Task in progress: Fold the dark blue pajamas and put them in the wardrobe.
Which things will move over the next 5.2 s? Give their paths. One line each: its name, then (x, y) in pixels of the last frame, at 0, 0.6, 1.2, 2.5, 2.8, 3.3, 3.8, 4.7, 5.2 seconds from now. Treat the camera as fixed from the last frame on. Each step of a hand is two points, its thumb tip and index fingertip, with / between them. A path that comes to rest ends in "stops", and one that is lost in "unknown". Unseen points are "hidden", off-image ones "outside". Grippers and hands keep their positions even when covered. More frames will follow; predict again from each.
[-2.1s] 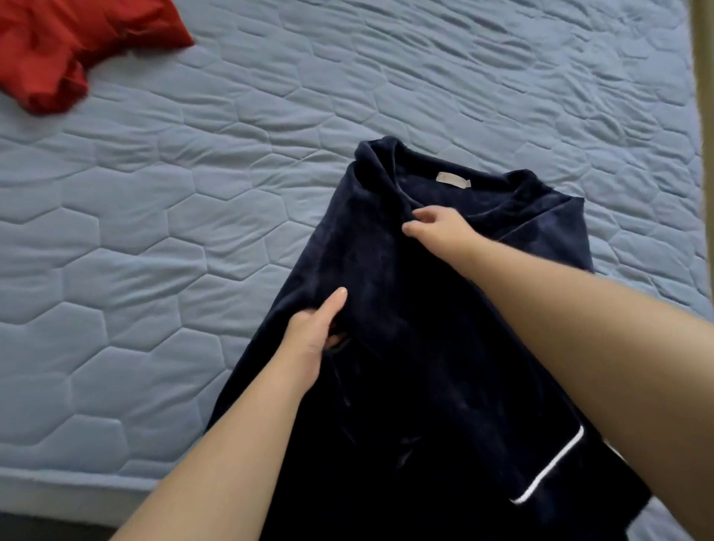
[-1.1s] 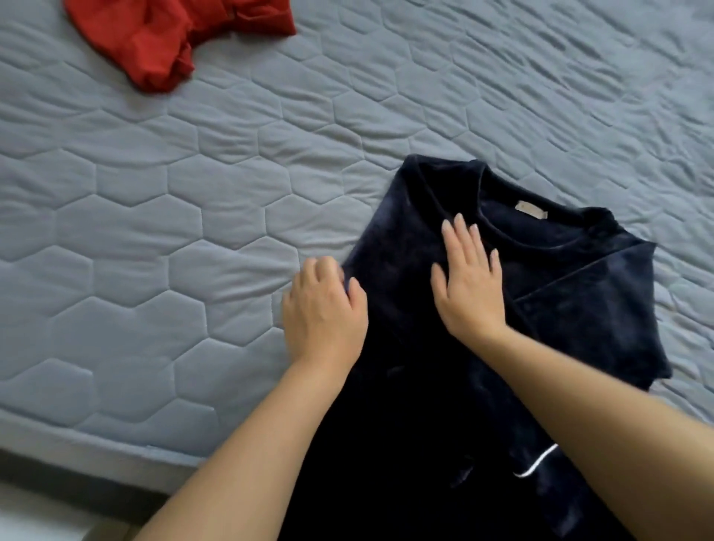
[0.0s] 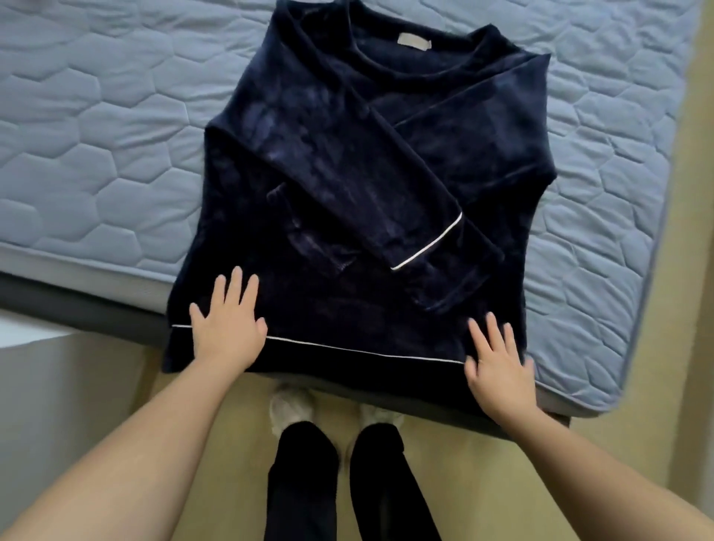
dark blue pajama top: (368, 212) (363, 222) (356, 229) (350, 283) (357, 422) (384, 262) (369, 240) stops
left hand: (263, 313)/(253, 269) (163, 347)/(159, 356) (182, 371)/(165, 355) (139, 420)/(136, 404) outside/(45, 533) outside/(0, 106) (302, 283)/(319, 212) (364, 212)/(368, 169) (305, 210)/(297, 173)
right hand: (470, 355)/(474, 316) (497, 387)/(500, 383) (486, 447)/(494, 424) (514, 478)/(517, 460) outside outside (410, 309)/(432, 236) (405, 222)/(408, 185) (449, 240)/(466, 213)

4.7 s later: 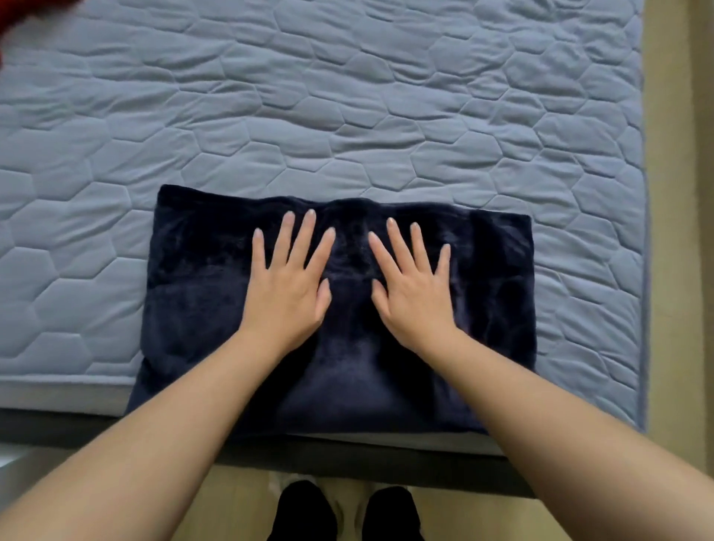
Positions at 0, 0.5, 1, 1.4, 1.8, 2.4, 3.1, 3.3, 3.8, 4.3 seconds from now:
dark blue pajama top: (344, 312) (344, 312) (344, 312) (344, 312) (344, 312) (290, 337) (343, 313) (348, 319) (401, 351) (382, 340)
left hand: (327, 281)/(325, 233) (268, 279)/(255, 240) (305, 343)/(289, 293) (320, 362)/(316, 318) (188, 342)/(135, 318) (152, 413)/(148, 426) (192, 377)/(175, 345) (340, 306)/(344, 280) (523, 259)/(555, 261) (509, 277)/(536, 234)
right hand: (374, 284)/(373, 241) (428, 288)/(441, 254) (378, 331)/(388, 286) (362, 350)/(361, 313) (338, 282)/(331, 246) (192, 215)/(218, 190) (363, 222)/(378, 200) (477, 281)/(491, 255) (512, 420)/(509, 410) (516, 434)/(512, 419)

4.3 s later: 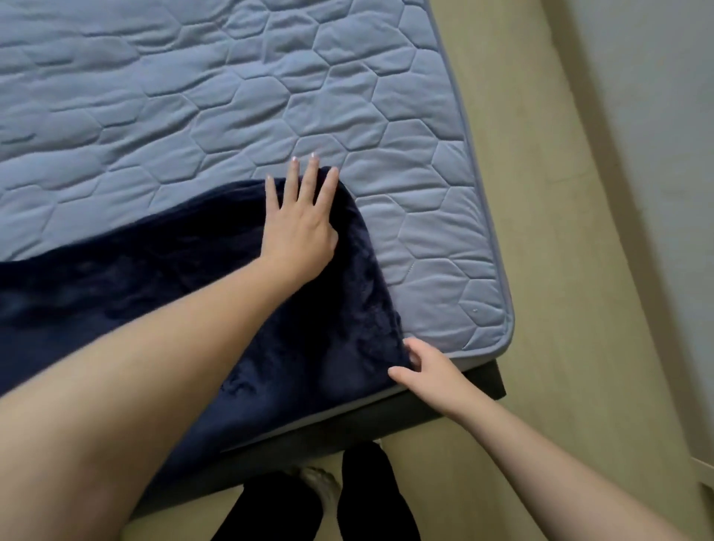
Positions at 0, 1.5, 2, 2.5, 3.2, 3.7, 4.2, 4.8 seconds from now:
dark blue pajama top: (223, 340) (13, 339) outside (161, 328) (177, 307) (177, 307) (132, 329) hidden
left hand: (325, 223)/(332, 168) outside outside (25, 406)/(63, 371) (41, 323)/outside (125, 298)/(81, 264) outside unknown
right hand: (389, 371)/(385, 358) outside/(26, 160) outside/(35, 157) (228, 313)/(249, 306) (128, 274)/(100, 207) (185, 272)/(173, 224) (193, 274)/(212, 260) unknown

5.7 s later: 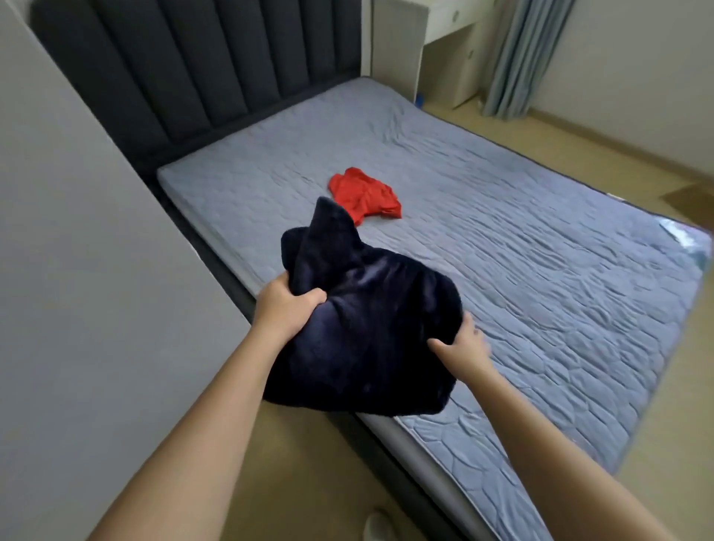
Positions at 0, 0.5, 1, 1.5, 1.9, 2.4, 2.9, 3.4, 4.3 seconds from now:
dark blue pajama top: (363, 329) (390, 314) (413, 366) (413, 372) (413, 372) (416, 363) (326, 329) hidden hidden
left hand: (326, 291)/(316, 287) (445, 327)/(456, 327) (412, 361)/(419, 342) (406, 336)/(410, 313) (401, 335)/(399, 315) (387, 341)/(381, 342) (267, 345)/(263, 337) unknown
right hand: (427, 336)/(453, 314) (441, 340)/(436, 337) (454, 366)/(463, 371) (459, 359)/(478, 345) (437, 352)/(450, 341) (449, 375)/(444, 387) (394, 327)/(388, 318) unknown

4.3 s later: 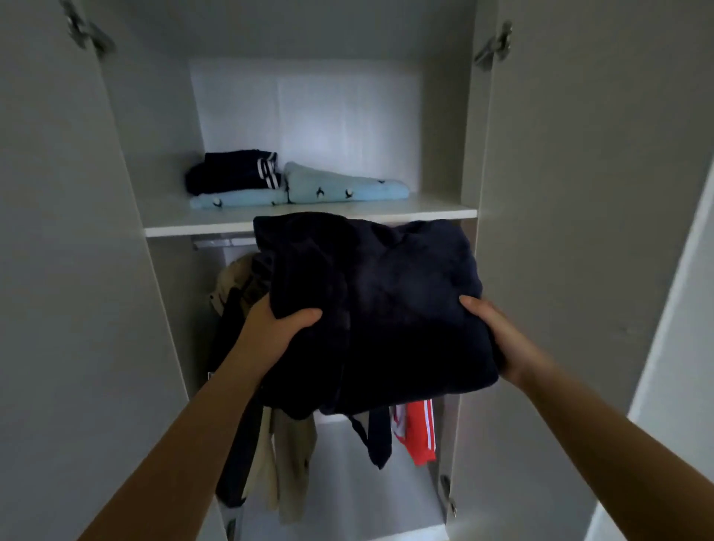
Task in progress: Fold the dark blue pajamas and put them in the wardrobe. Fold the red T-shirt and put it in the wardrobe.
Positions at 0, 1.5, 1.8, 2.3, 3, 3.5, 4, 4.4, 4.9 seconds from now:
dark blue pajama top: (374, 312) (351, 180) (348, 178) (345, 164) (345, 164) hidden hidden hidden hidden
left hand: (323, 306)/(309, 279) (345, 162)/(331, 168) (348, 160)/(338, 161) (341, 179)/(333, 167) (614, 144)/(622, 103) unknown
right hand: (455, 297)/(441, 287) (357, 161)/(358, 162) (351, 150)/(352, 155) (368, 172)/(369, 161) (673, 172)/(671, 144) unknown

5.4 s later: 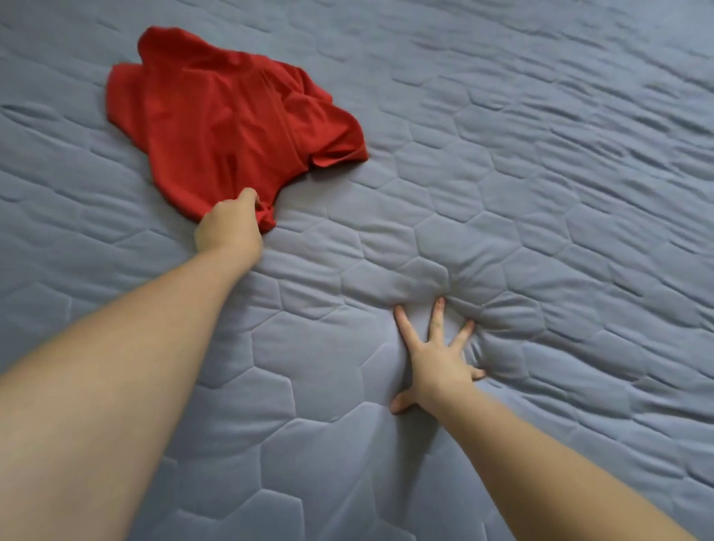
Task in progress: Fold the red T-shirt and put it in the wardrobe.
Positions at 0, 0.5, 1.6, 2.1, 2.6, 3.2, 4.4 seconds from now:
red collared T-shirt: (229, 125) (305, 301) outside outside outside outside outside
left hand: (246, 226)/(253, 200) (383, 537)/(409, 504) outside outside outside unknown
right hand: (391, 404)/(396, 305) (438, 445)/(430, 415) outside outside outside unknown

